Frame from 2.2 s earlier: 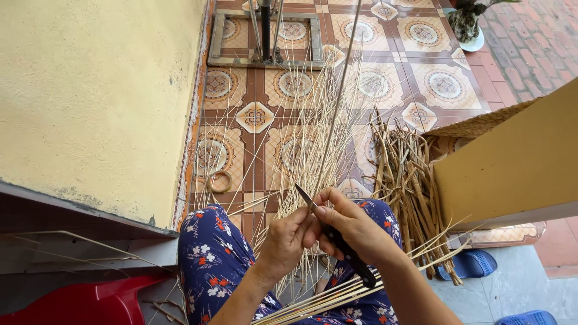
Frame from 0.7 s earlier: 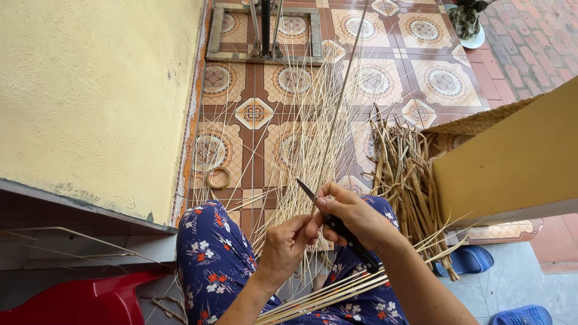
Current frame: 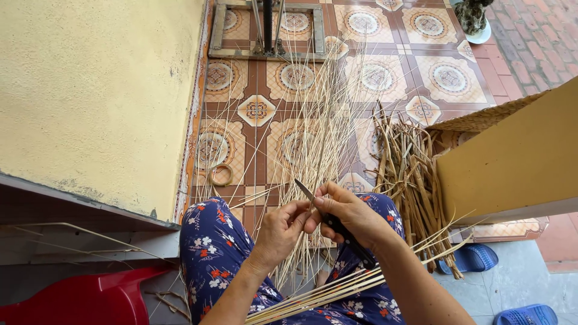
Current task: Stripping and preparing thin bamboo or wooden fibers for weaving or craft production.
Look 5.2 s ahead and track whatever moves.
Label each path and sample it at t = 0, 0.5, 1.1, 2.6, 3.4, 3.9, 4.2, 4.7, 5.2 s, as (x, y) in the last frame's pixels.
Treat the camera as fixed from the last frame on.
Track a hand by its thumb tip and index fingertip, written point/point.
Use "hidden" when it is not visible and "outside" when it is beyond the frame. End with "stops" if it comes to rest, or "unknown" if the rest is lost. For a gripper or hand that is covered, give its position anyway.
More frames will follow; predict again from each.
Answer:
black-handled knife: (335, 224) (335, 222) (333, 222) (331, 224) (327, 236) (345, 244) (351, 208) (342, 205) hidden
long thin bamboo strip: (327, 140) (338, 123) (324, 145) (320, 158) (305, 181) (293, 175) (284, 144) (305, 188) (404, 135)
left hand: (307, 211)/(313, 202) (310, 221)/(315, 219) (308, 220)/(313, 216) (306, 221)/(310, 220) (310, 198)/(308, 195) (298, 198)/(300, 193) (309, 213)/(313, 209) (300, 214)/(304, 206) (246, 181)/(249, 177)
right hand: (318, 195)/(316, 202) (320, 193)/(319, 199) (318, 196)/(317, 199) (315, 198)/(313, 201) (308, 205)/(301, 205) (318, 223)/(308, 214) (337, 172)/(322, 171) (319, 182)/(309, 186) (438, 123)/(433, 129)

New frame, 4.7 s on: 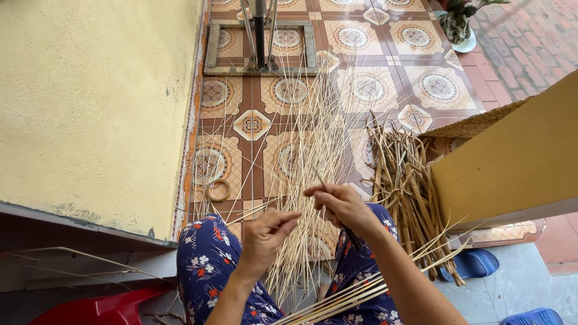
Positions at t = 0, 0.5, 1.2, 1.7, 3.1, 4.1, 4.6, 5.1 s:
black-handled knife: (340, 215) hidden hidden (366, 181) (325, 251) (334, 261) (356, 221) (371, 190)
long thin bamboo strip: (303, 199) (397, 144) (341, 163) (390, 138) (308, 236) (305, 219) (349, 200) (367, 172)
thin split bamboo strip: hidden (212, 190) (218, 189) (228, 287) hidden hidden hidden (340, 284)
left hand: (298, 225)/(303, 217) (245, 194)/(247, 190) (242, 170)/(246, 167) (321, 293)/(327, 274) (291, 254)/(297, 235) (299, 225)/(297, 211) outside (132, 231)/(140, 213)
right hand: (317, 193)/(307, 196) (430, 132)/(426, 137) (348, 168)/(338, 164) (365, 145)/(359, 149) (312, 220)/(308, 223) (331, 232)/(313, 224) (350, 193)/(347, 184) (367, 162)/(365, 155)

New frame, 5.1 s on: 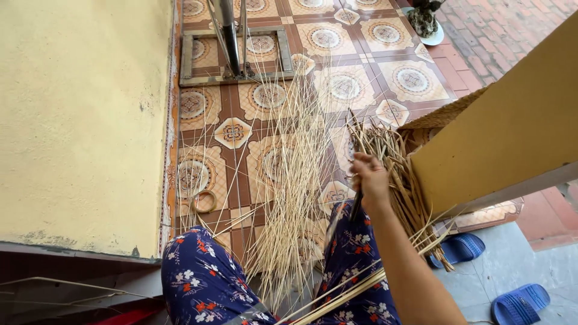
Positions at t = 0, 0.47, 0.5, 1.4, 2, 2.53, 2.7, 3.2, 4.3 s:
black-handled knife: (359, 192) (328, 233) (329, 232) (334, 261) (330, 279) (332, 279) (333, 279) (332, 281) (327, 276)
long thin bamboo strip: (350, 176) (263, 171) (260, 167) (304, 211) (311, 225) (313, 226) (313, 226) (313, 230) (308, 233)
left hand: (108, 258)/(117, 238) (241, 153)/(245, 136) (242, 151)/(246, 135) (298, 219)/(299, 206) (308, 243)/(312, 220) (312, 247)/(315, 220) (312, 247)/(315, 220) (313, 247)/(314, 220) (305, 239)/(309, 220)
right hand: (353, 164)/(350, 158) (307, 232)/(300, 224) (308, 231)/(301, 224) (335, 237)/(313, 216) (328, 258)/(317, 232) (330, 258)/(320, 232) (331, 257)/(320, 232) (327, 259)/(320, 232) (323, 246)/(316, 228)

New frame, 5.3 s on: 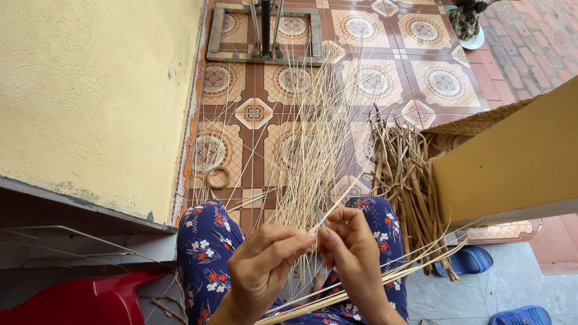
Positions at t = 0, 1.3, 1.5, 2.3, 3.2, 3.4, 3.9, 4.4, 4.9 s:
black-handled knife: (336, 244) (349, 233) (365, 220) (349, 228) (337, 254) (319, 264) (349, 210) (366, 240) (381, 254)
long thin bamboo strip: (332, 208) (334, 213) (347, 203) (338, 204) (306, 207) (311, 181) hidden hidden hidden
thin split bamboo strip: (321, 292) (321, 292) (321, 292) (321, 292) (321, 292) (321, 292) (321, 292) (335, 285) (306, 224)
left hand: (308, 247)/(308, 236) (295, 252)/(301, 260) (274, 274)/(278, 281) (322, 224)/(324, 229) (295, 219)/(307, 209) (305, 192)/(313, 182) (307, 229)/(315, 220) (322, 288)/(318, 283) (300, 228)/(306, 222)
right hand: (324, 228)/(330, 218) (332, 222)/(331, 208) (352, 207)/(349, 197) (336, 214)/(334, 201) (318, 223)/(311, 216) (298, 237)/(293, 227) (338, 175)/(335, 177) (364, 199)/(351, 196) (380, 215)/(364, 211)

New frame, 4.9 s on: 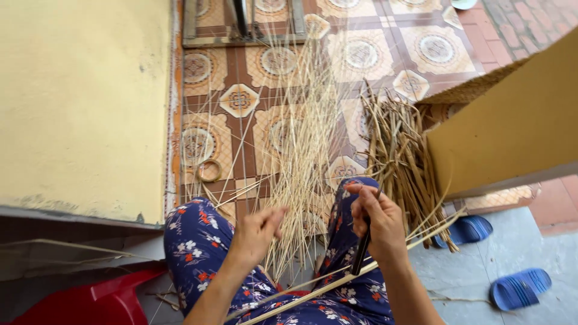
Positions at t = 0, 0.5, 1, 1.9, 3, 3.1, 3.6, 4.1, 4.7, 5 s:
black-handled knife: (366, 233) (300, 267) (332, 227) (326, 241) (323, 239) (322, 234) (330, 237) (360, 262) (312, 282) (281, 269)
bundle of bamboo strips: (343, 280) (343, 280) (343, 280) (343, 280) (343, 280) (343, 280) (329, 294) (292, 303) (242, 265) (244, 257)
thin split bamboo strip: (284, 212) (290, 192) (325, 193) (291, 218) (284, 214) hidden hidden hidden hidden hidden
left hand: (282, 215)/(288, 209) (297, 172)/(308, 165) (260, 251)/(270, 250) (283, 217)/(285, 210) (280, 222)/(278, 221) (276, 222)/(271, 214) (295, 294)/(295, 290) (270, 249)/(278, 247) (251, 223)/(259, 221) (252, 223)/(257, 220)
right hand: (361, 193)/(346, 191) (276, 246)/(272, 252) (326, 191)/(317, 189) (307, 219)/(299, 220) (312, 207)/(303, 202) (313, 204)/(302, 200) (333, 201)/(316, 198) (359, 226)/(339, 219) (285, 248)/(285, 243) (260, 247)/(256, 250)

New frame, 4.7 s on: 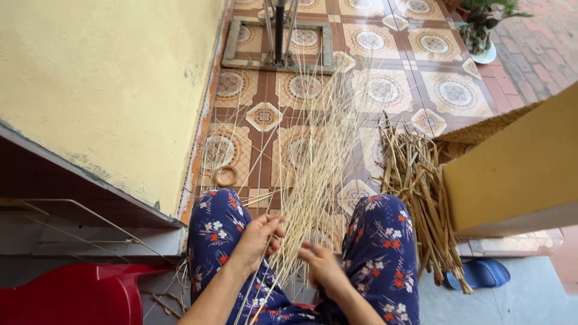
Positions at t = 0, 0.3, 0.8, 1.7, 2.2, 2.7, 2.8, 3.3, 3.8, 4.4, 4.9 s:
black-handled knife: (323, 289) (296, 269) (357, 294) (367, 263) (350, 306) (354, 267) (350, 256) (346, 239) (343, 252) (353, 269) (351, 272)
bundle of bamboo strips: (278, 239) (284, 230) (359, 264) (406, 256) (334, 294) (399, 318) stops
flat pale bamboo strip: hidden hidden (275, 251) (290, 294) (262, 179) (296, 161) (310, 157) (330, 221) (319, 225) (335, 226) (334, 230)
left hand: (275, 220)/(281, 220) (275, 219)/(280, 219) (285, 223)/(290, 219) (305, 265)/(309, 274) (265, 179)/(275, 169) (302, 156)/(312, 146) (309, 162)/(317, 154) (310, 238)/(325, 222) (315, 226)/(317, 212) (340, 239)/(337, 218) (337, 244)/(337, 220)
right hand: (302, 250)/(301, 247) (280, 244)/(275, 247) (332, 277)/(331, 274) (351, 254)/(347, 251) (339, 301)/(340, 304) (326, 259)/(319, 256) (321, 241)/(310, 239) (334, 214)/(333, 222) (339, 220)/(318, 230) (355, 251)/(343, 219) (352, 255)/(341, 222)

